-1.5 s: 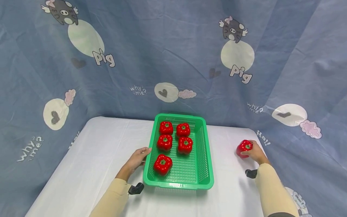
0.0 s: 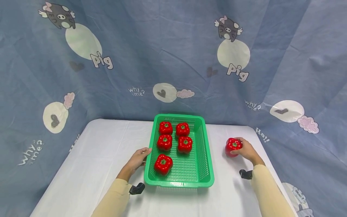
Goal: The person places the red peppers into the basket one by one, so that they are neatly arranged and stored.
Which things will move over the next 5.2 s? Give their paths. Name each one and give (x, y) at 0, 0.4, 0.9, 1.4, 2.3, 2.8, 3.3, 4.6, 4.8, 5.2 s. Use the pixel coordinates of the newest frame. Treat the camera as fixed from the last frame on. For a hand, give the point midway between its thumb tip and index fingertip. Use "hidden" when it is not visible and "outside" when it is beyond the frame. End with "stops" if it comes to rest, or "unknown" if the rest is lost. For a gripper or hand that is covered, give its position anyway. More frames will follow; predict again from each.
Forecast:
red bell pepper: (234, 147) (231, 147) (229, 146) (227, 144) (221, 145) (217, 147) (212, 148) (197, 155) (196, 157) (192, 160)
right hand: (227, 145) (224, 145) (222, 143) (221, 142) (215, 144) (212, 145) (206, 146) (191, 153) (189, 155) (186, 159)

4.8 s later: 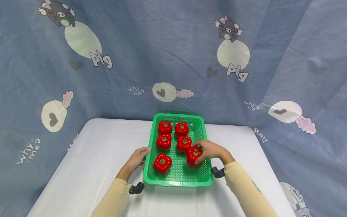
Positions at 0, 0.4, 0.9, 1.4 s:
red bell pepper: (195, 157) (192, 160) (190, 163) (189, 165)
right hand: (188, 155) (186, 158) (184, 162) (182, 163)

